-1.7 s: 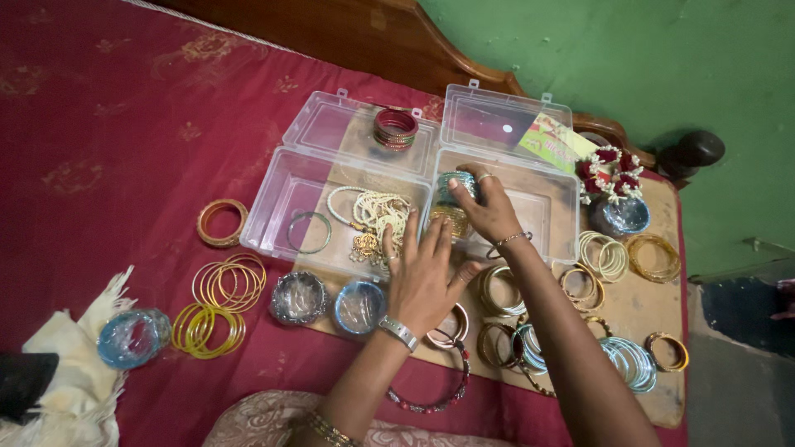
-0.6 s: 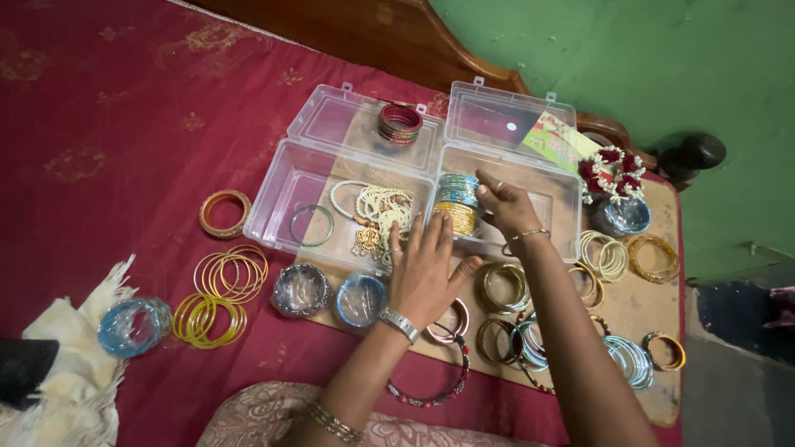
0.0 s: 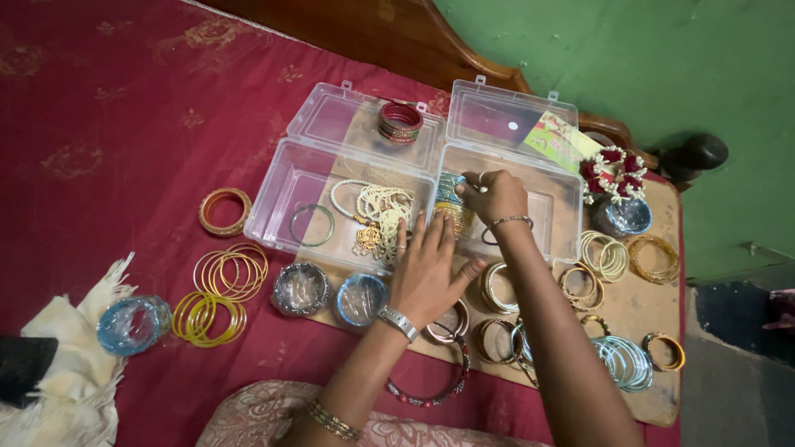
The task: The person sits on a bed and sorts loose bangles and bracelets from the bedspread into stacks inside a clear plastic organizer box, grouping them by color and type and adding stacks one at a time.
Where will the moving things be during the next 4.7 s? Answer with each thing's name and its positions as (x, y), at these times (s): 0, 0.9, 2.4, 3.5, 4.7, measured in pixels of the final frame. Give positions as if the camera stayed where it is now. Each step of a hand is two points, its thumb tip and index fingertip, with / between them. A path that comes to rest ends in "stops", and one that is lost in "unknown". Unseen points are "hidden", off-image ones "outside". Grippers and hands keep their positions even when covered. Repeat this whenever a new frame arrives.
left hand: (483, 264)/(444, 216) (472, 268)/(445, 213) (472, 273)/(444, 215) (478, 265)/(446, 210) (334, 187)/(317, 153)
right hand: (461, 189)/(471, 182) (452, 181)/(450, 184) (454, 174)/(451, 166) (492, 156)/(467, 164) (380, 320)/(397, 320)

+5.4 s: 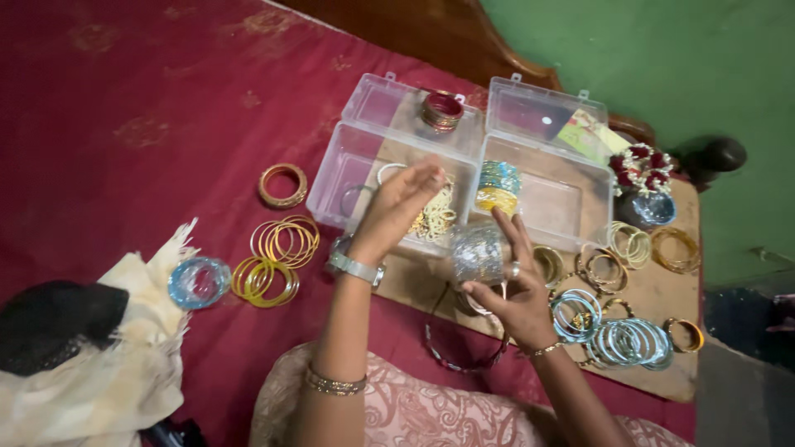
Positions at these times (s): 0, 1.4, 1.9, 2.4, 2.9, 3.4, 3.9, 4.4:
silver-blue bangle stack: (477, 255) (519, 247) (534, 238) (562, 169) (540, 161) (535, 168) stops
left hand: (441, 174)/(442, 157) (529, 246)/(518, 223) (523, 230)/(513, 209) (518, 231)/(502, 185) (507, 243)/(504, 215) (503, 244)/(501, 222) (520, 228)/(499, 225) (531, 219)/(525, 150)
right hand: (463, 291)/(467, 268) (493, 282)/(552, 221) (512, 265)/(566, 212) (543, 195)/(581, 145) (530, 189)/(554, 140) (531, 196)/(543, 148) (530, 204)/(533, 151) (536, 202)/(540, 149)

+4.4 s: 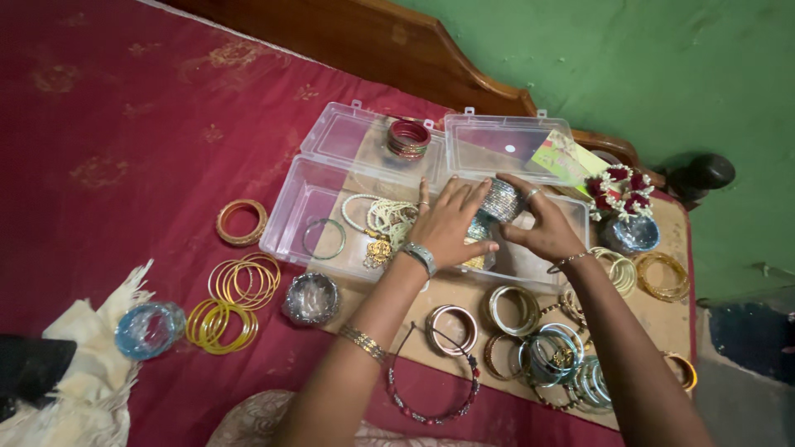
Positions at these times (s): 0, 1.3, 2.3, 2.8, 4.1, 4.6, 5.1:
silver-blue bangle stack: (499, 201) (499, 209) (489, 202) (490, 205) (481, 205) (475, 209) (471, 209)
left hand: (497, 248)/(486, 177) (507, 226)/(502, 188) (490, 212)/(486, 179) (481, 222)/(460, 186) (477, 268)/(451, 212) (479, 276)/(445, 197) (468, 279)/(442, 199)
right hand: (502, 230)/(502, 175) (512, 242)/(546, 207) (514, 248)/(541, 206) (490, 232)/(509, 186) (495, 232)/(495, 184) (492, 231)/(491, 197) (472, 233)/(481, 198)

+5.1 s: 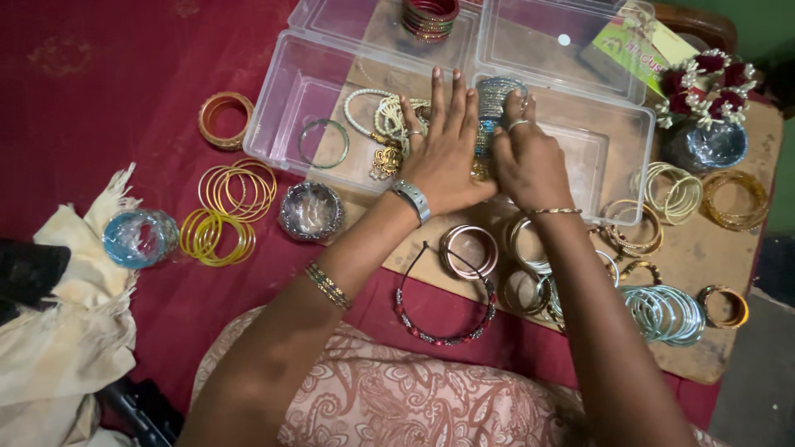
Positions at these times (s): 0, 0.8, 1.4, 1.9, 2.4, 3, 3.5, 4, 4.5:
left hand: (489, 187)/(465, 86) (497, 177)/(467, 89) (500, 182)/(463, 92) (502, 171)/(464, 86) (499, 165)/(466, 85) (500, 160)/(467, 88) (496, 163)/(468, 88) (485, 168)/(469, 90) (495, 160)/(470, 91)
right hand: (499, 133)/(514, 86) (529, 150)/(530, 111) (504, 136)/(542, 87) (555, 148)/(558, 116) (546, 139)/(569, 102) (545, 155)/(583, 123) (534, 124)/(553, 96) (517, 98)/(526, 93) (567, 83)/(522, 90)

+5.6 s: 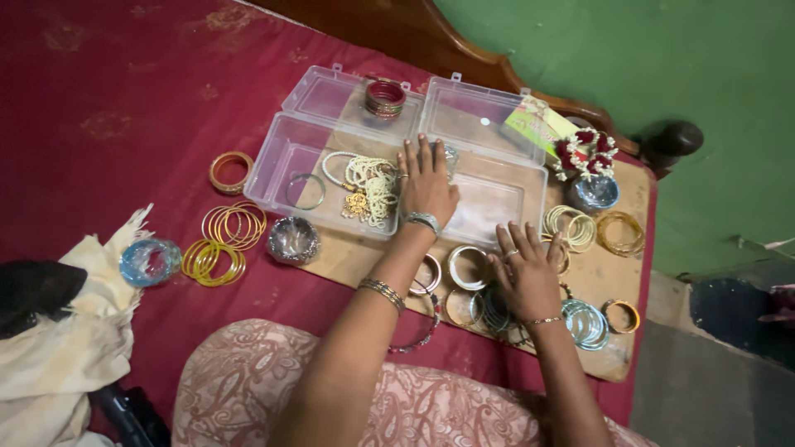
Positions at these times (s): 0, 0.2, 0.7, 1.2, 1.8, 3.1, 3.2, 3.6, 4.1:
left hand: (455, 187)/(437, 138) (453, 186)/(436, 138) (461, 183)/(441, 139) (458, 180)/(440, 139) (511, 141)/(521, 118) (661, 150)/outside (678, 144)/outside (666, 131)/outside (469, 160)/(510, 124)
right hand: (492, 258)/(500, 227) (495, 258)/(502, 229) (493, 258)/(502, 228) (489, 262)/(503, 228) (560, 198)/(555, 180) (671, 295)/(701, 190) (704, 277)/(706, 184) (666, 253)/(678, 179) (745, 274)/(675, 235)

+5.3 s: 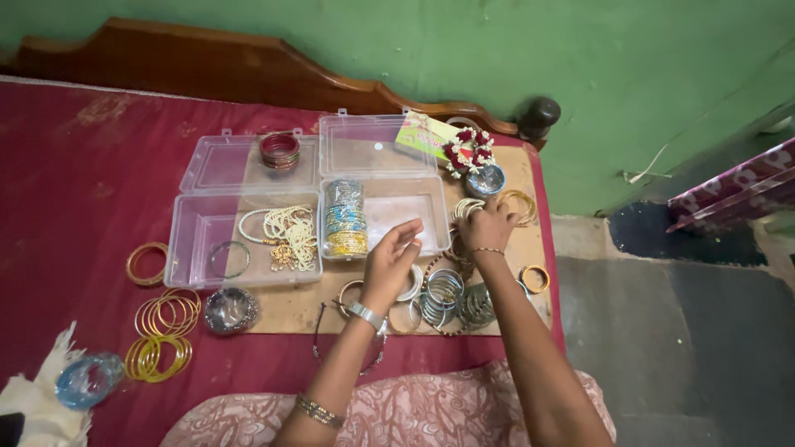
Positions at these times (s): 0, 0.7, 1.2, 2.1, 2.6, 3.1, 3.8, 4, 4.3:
cream bangle bunch: (468, 211) (474, 204) (479, 218) (414, 283) (403, 283) (359, 272) (336, 290) (339, 290) (384, 298)
left hand: (418, 243)/(417, 223) (410, 238)/(410, 219) (433, 240)/(436, 221) (363, 269)/(396, 247) (402, 280)/(394, 239) (352, 264)/(343, 238) (327, 291)/(322, 260) (335, 291)/(326, 258) (377, 303)/(375, 265)
right hand: (461, 221)/(474, 219) (461, 208)/(471, 208) (484, 231)/(486, 235) (435, 308)/(436, 299) (417, 319)/(427, 250) (445, 279)/(441, 271) (442, 281)/(435, 276) (432, 282)/(429, 275) (386, 341)/(396, 269)

